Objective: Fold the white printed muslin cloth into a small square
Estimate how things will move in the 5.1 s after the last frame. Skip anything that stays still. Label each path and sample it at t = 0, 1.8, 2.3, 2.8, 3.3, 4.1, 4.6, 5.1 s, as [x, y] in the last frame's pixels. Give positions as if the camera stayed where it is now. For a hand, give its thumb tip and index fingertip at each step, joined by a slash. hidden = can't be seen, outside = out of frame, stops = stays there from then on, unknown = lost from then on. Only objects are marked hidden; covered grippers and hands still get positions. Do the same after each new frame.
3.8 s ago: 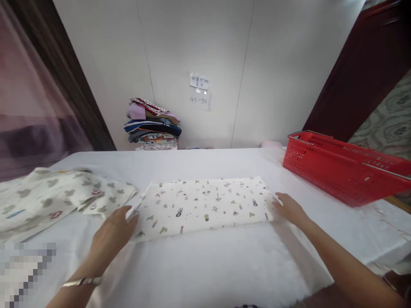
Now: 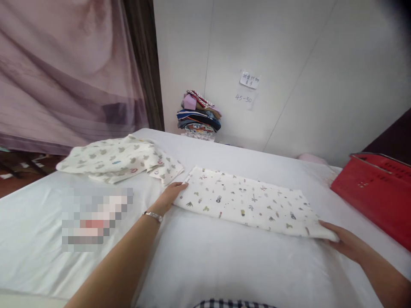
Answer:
white printed muslin cloth: [249, 202] [217, 191] [214, 194] [215, 193] [211, 197] [213, 196] [213, 195] [212, 190]
left hand: [190, 183]/[188, 185] [184, 181]/[188, 184] [189, 191]/[188, 183] [188, 186]/[186, 183] [186, 187]/[185, 184] [185, 187]/[183, 183] [184, 187]/[184, 183] [186, 178]/[182, 167]
right hand: [318, 219]/[318, 222] [181, 210]/[177, 190] [243, 215]/[233, 201] [247, 221]/[244, 205] [242, 213]/[239, 205] [234, 179]/[239, 173] [241, 229]/[240, 210] [250, 221]/[240, 210]

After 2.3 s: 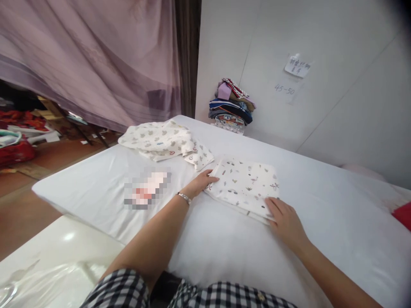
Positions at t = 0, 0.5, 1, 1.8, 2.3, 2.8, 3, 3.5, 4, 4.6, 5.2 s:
white printed muslin cloth: [243, 188] [243, 187] [240, 190] [240, 189] [242, 188] [246, 185] [258, 186] [271, 193] [264, 195] [277, 196] [287, 198]
left hand: [221, 180]/[219, 172] [219, 175]/[216, 172] [218, 176]/[215, 173] [217, 176]/[213, 171] [216, 175]/[214, 172] [221, 167]/[216, 156] [230, 158]/[229, 144] [243, 147]/[246, 160] [242, 171]/[233, 174] [258, 177]/[249, 176] [243, 175]/[244, 183]
right hand: [272, 217]/[263, 200] [275, 223]/[274, 207] [275, 215]/[271, 205] [265, 178]/[270, 171] [269, 230]/[269, 210] [282, 225]/[274, 211] [316, 221]/[311, 202] [320, 172]/[315, 166] [299, 200]/[300, 195] [308, 206]/[309, 201] [267, 215]/[268, 194]

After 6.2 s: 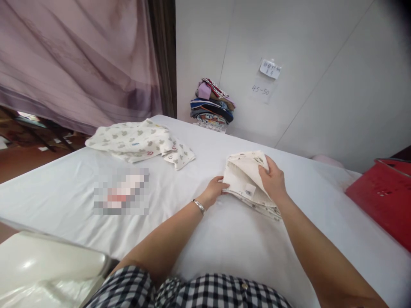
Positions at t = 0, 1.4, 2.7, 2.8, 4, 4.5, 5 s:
white printed muslin cloth: [253, 183] [256, 184] [256, 182] [257, 181] [283, 203] [275, 201] [283, 209]
left hand: [231, 185]/[227, 179] [224, 188]/[229, 181] [222, 188]/[218, 186] [222, 188]/[217, 186] [215, 186]/[212, 176] [215, 178]/[212, 175] [217, 177]/[214, 175]
right hand: [257, 170]/[259, 158] [261, 163]/[262, 160] [271, 161]/[272, 159] [272, 160]/[273, 158] unknown

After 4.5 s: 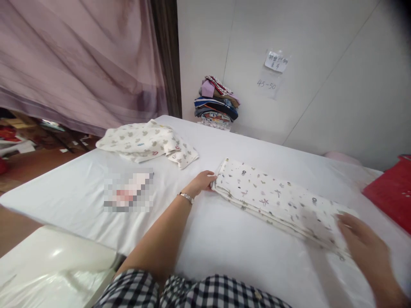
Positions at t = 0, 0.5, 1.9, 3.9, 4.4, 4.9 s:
white printed muslin cloth: [280, 202] [288, 211] [291, 214] [264, 202] [264, 200] [272, 204]
left hand: [218, 177]/[215, 175] [219, 177]/[217, 174] [209, 194]/[208, 190] [208, 193]/[205, 183] [208, 193]/[205, 183] [208, 196]/[206, 185]
right hand: [338, 222]/[336, 214] [221, 187]/[220, 185] [214, 198]/[211, 198] [367, 247]/[375, 255] [370, 253]/[380, 262] [369, 255]/[377, 263]

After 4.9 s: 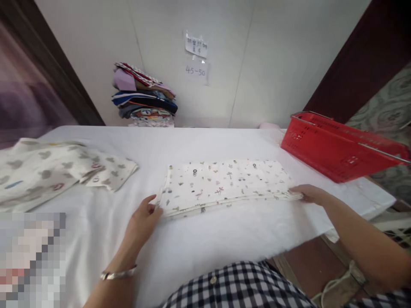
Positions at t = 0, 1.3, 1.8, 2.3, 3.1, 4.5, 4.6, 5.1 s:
white printed muslin cloth: [226, 184] [187, 192] [237, 175] [231, 182] [202, 184] [197, 185] [197, 186] [202, 186]
left hand: [160, 208]/[156, 196] [159, 213]/[158, 199] [160, 213]/[159, 199] [161, 212]/[160, 199] [161, 214]/[160, 199] [165, 199]/[170, 195] [165, 195]/[171, 194] [168, 191]/[172, 191]
right hand: [290, 188]/[294, 191] [182, 172]/[181, 165] unknown

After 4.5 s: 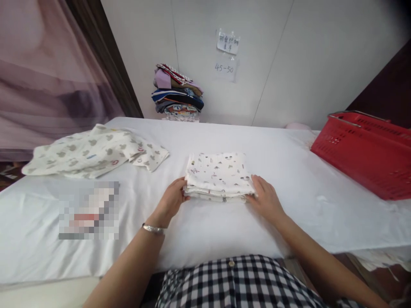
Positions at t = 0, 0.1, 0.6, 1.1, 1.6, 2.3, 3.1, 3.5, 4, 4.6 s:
white printed muslin cloth: [218, 175] [218, 176] [223, 177] [225, 179] [233, 186] [233, 190] [228, 188] [228, 188] [230, 184] [233, 176]
left hand: [191, 182]/[194, 181] [192, 179]/[196, 179] [194, 176]/[197, 176] [198, 192]/[199, 186] [202, 205]/[196, 192] [201, 186]/[198, 175] [221, 184]/[211, 171] [220, 184]/[213, 171] [203, 167]/[190, 164] [205, 163]/[200, 157]
right hand: [250, 194]/[252, 176] [248, 195]/[251, 175] [258, 188]/[257, 168] [255, 188]/[258, 170] [265, 194]/[264, 188] [273, 194]/[267, 180] [238, 178]/[235, 169] [232, 171]/[234, 161] [245, 161]/[250, 156] [249, 155]/[245, 154]

